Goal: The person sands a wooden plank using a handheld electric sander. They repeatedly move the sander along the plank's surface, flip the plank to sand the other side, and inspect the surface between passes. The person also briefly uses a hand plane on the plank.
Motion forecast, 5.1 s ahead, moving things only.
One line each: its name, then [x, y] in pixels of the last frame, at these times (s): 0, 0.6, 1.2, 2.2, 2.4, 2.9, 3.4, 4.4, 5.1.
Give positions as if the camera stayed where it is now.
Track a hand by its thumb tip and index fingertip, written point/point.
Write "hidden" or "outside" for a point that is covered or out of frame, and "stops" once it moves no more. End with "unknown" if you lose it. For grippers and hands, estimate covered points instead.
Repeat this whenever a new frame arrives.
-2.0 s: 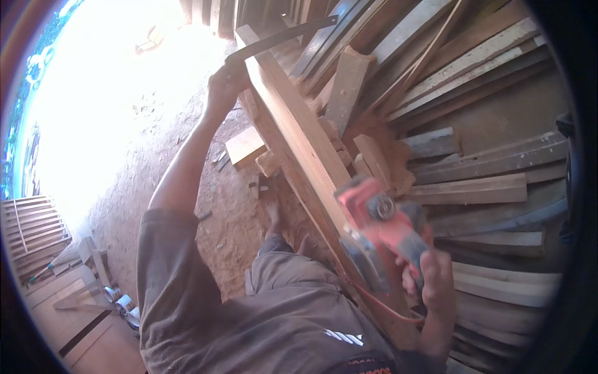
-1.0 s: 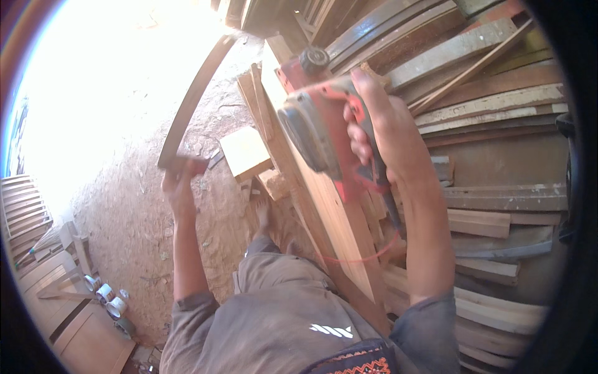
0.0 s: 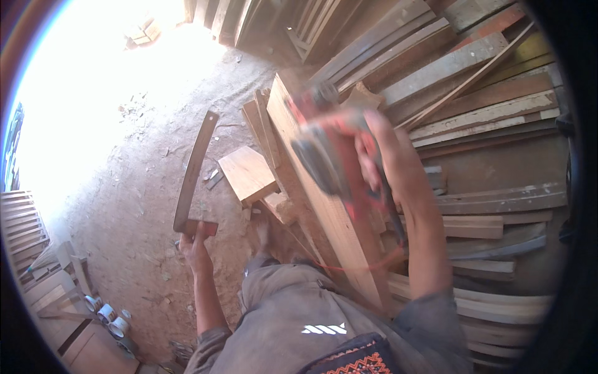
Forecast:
red electric hand planer: [336, 150] [353, 183] [386, 253] [332, 146] [373, 244] [414, 325] [399, 324] [402, 326] [408, 325]
metal try square: [192, 178] [216, 119] [300, 65] [178, 192] [192, 182] [344, 249] [375, 244] [369, 195] [360, 178]
left hand: [201, 224]/[198, 220] [206, 167]/[208, 166] [267, 92]/[268, 83] [191, 238]/[187, 232] [204, 233]/[200, 228] [314, 290]/[311, 282] [348, 270]/[347, 261] [333, 228]/[330, 218] [320, 211]/[320, 197]
right hand: [374, 111]/[346, 143] [397, 156]/[366, 178] [417, 267]/[404, 283] [358, 95]/[336, 126] [410, 228]/[383, 238] [439, 333]/[420, 329] [412, 325]/[402, 324] [415, 335]/[406, 328] [430, 337]/[408, 332]

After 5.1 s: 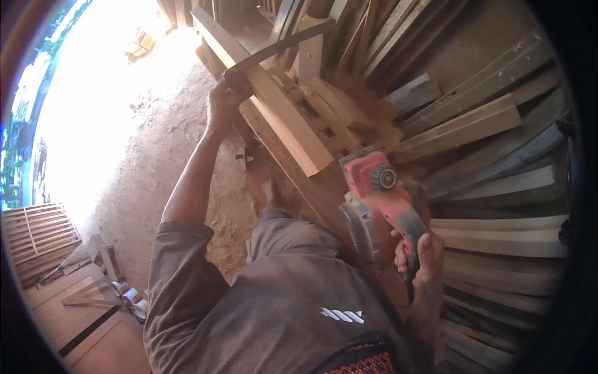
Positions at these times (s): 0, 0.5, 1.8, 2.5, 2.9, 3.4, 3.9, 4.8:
red electric hand planer: [383, 210] [350, 179] [281, 99] [230, 52] [215, 39] [204, 25] [193, 11] [400, 168]
metal try square: [269, 51] [179, 105] [194, 137] [236, 128] [239, 131] [242, 134] [245, 138] [237, 128]
left hand: [241, 87]/[240, 77] [192, 141]/[191, 141] [204, 143]/[199, 146] [268, 127]/[254, 135] [270, 131]/[255, 138] [274, 134]/[258, 141] [276, 137]/[260, 144] [268, 129]/[253, 132]
right hand: [429, 231]/[395, 234] [393, 180]/[384, 215] [314, 76]/[319, 121] [246, 15]/[256, 50] [223, 0]/[235, 28] outside/[217, 9] outside [448, 160]/[419, 180]

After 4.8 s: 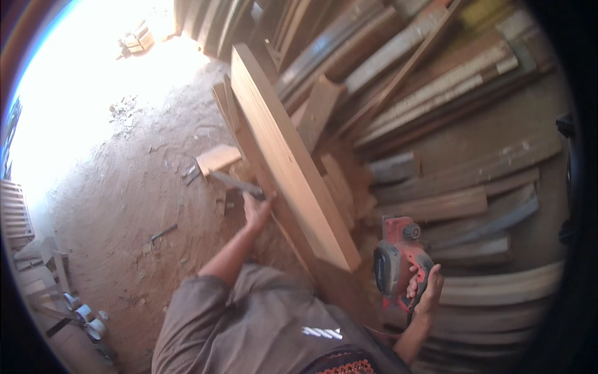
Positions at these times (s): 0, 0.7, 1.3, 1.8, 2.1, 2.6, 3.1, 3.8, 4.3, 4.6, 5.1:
red electric hand planer: [402, 262] [367, 300] [362, 296] [366, 295] [363, 298] [362, 300] [370, 301] [374, 306] [366, 314] [370, 314] [381, 294]
metal try square: [239, 184] [257, 183] [334, 198] [330, 203] [308, 134] [294, 114] [250, 42] [248, 45] [246, 43] [238, 46] [172, 202]
left hand: [272, 194]/[254, 192] [259, 237]/[248, 216] [312, 226]/[308, 216] [307, 229]/[305, 221] [268, 179]/[269, 171] [257, 143]/[260, 138] [222, 69]/[225, 63] [216, 68]/[221, 61] [214, 67]/[220, 60] [218, 71]/[219, 67] [179, 208]/[176, 207]
right hand: [439, 262]/[413, 269] [377, 303]/[370, 307] [369, 302]/[361, 307] [368, 304]/[369, 295] [367, 299]/[367, 293] [373, 303]/[372, 296] [383, 301]/[378, 302] [387, 296]/[378, 308] [376, 310]/[367, 321] [379, 307]/[371, 317] [406, 303]/[387, 307]

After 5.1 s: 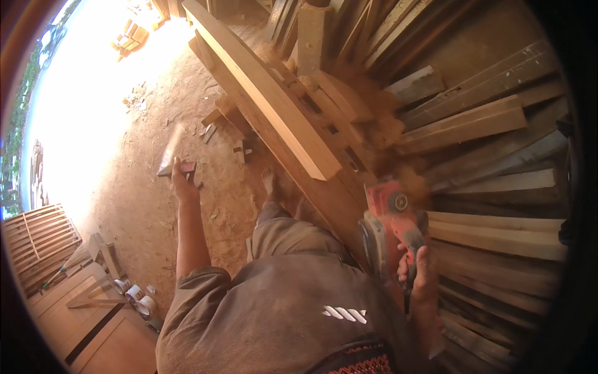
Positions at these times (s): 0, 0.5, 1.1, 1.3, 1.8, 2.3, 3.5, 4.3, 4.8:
red electric hand planer: [392, 229] [364, 206] [337, 166] [326, 154] [284, 110] [245, 69] [185, 1] [392, 127] [412, 286]
metal try square: [170, 154] [254, 155] [269, 148] [270, 146] [274, 148] [277, 151] [286, 162] [252, 158] [136, 53]
left hand: [177, 158]/[176, 159] [266, 150]/[263, 158] [281, 144]/[275, 152] [283, 143]/[276, 152] [286, 147]/[279, 154] [291, 151]/[281, 157] [301, 162]/[285, 166] [259, 156]/[259, 161] [173, 117]/[179, 111]
right hand: [425, 245]/[403, 249] [409, 216]/[397, 241] [385, 159]/[381, 196] [372, 140]/[372, 180] [321, 76]/[330, 123] [269, 22]/[279, 63] outside [472, 126]/[423, 142] [428, 295]/[414, 289]

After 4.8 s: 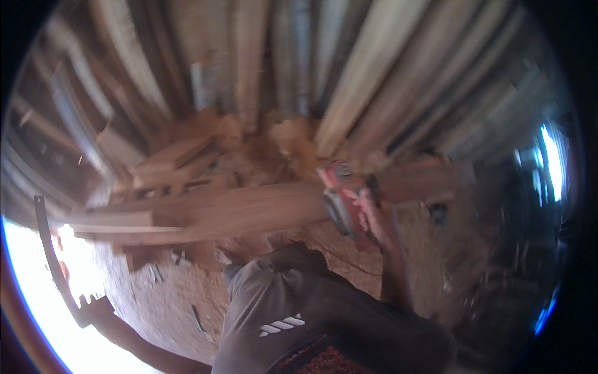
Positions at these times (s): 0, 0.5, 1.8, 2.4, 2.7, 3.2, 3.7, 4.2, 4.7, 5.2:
red electric hand planer: [348, 204] [369, 240] [357, 183] hidden hidden hidden hidden hidden hidden hidden
metal try square: [54, 266] [337, 166] hidden hidden hidden hidden hidden hidden hidden hidden
wooden marking gauge: [178, 255] [178, 255] [178, 255] [178, 255] [178, 255] [200, 268] [232, 309] [202, 322] [139, 327] hidden
left hand: [104, 281]/[105, 275] [317, 180]/[313, 175] [272, 326]/[273, 327] [257, 307]/[244, 316] [259, 311]/[251, 320] [262, 306]/[254, 317] [226, 311]/[231, 302] [199, 334]/[197, 334] [144, 334]/[149, 331] [130, 341]/[133, 338]
right hand: [368, 192]/[357, 201] [379, 239]/[374, 241] [359, 176]/[365, 182] [220, 285]/[224, 282] [198, 248]/[197, 242] [213, 260]/[215, 259] [232, 295]/[233, 292] [197, 301]/[185, 294] [157, 335]/[134, 311] [118, 339]/[102, 316]

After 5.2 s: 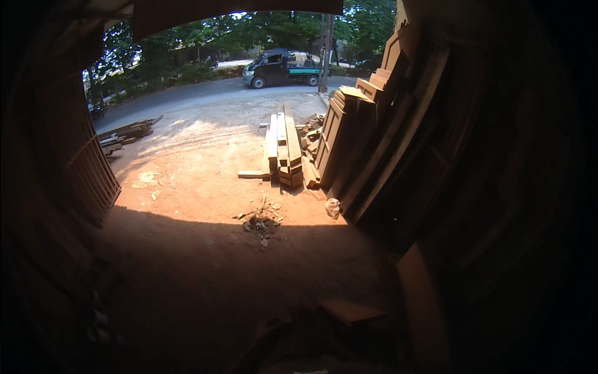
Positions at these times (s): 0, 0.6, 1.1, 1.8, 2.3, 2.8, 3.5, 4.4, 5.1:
wooden marking gauge: hidden hidden hidden hidden hidden hidden [400, 261] [407, 269] [416, 316]
left hand: [288, 320]/[287, 322] [315, 256]/[316, 259] [343, 222]/[344, 225] [330, 214]/[329, 219] [354, 212]/[354, 215] [385, 206]/[386, 210] [392, 266]/[412, 278] [384, 270]/[406, 284] [387, 268]/[407, 276]
right hand: [305, 318]/[322, 297] [308, 243]/[315, 232] [322, 203]/[328, 201] [351, 185]/[355, 188] [398, 183]/[401, 188] [420, 192]/[426, 203] [404, 258]/[398, 277] [418, 268]/[408, 283] [425, 313]/[411, 331]

